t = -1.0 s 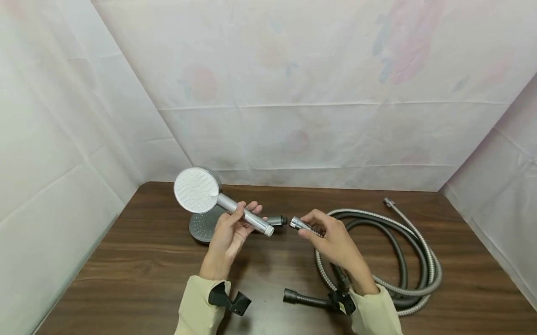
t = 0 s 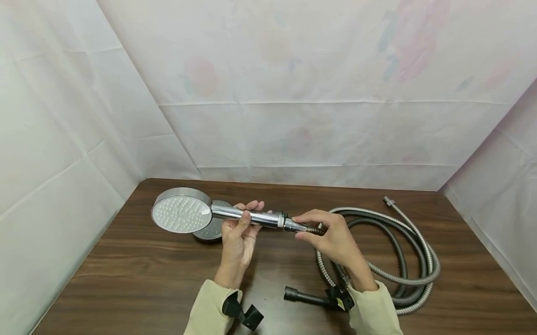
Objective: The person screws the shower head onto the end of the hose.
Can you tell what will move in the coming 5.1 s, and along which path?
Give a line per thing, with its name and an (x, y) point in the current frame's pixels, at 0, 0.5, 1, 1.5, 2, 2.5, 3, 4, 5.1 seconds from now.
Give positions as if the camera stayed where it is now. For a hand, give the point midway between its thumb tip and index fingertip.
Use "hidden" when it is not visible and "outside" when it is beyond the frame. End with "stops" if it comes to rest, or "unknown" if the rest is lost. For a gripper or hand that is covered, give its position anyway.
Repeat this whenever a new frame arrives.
chrome shower head with white face: (210, 211) (214, 214) (214, 221) (216, 223) (216, 225) stops
silver metal shower hose: (376, 254) (377, 256) (377, 256) (377, 256) (373, 261) (375, 263) stops
left hand: (239, 211) (245, 213) (242, 215) (248, 216) (252, 213) (249, 218) stops

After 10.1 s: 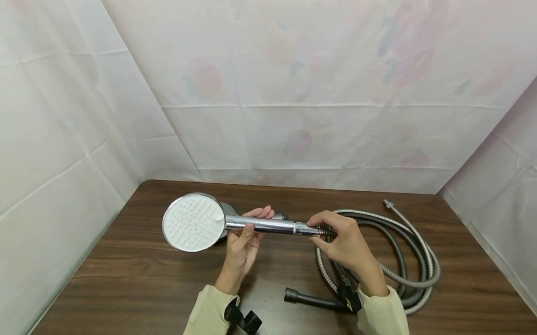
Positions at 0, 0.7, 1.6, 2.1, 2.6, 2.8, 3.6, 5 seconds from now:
right hand: (302, 235) (300, 236) (299, 236) (298, 233) (297, 231) (296, 233) (294, 235) (292, 231)

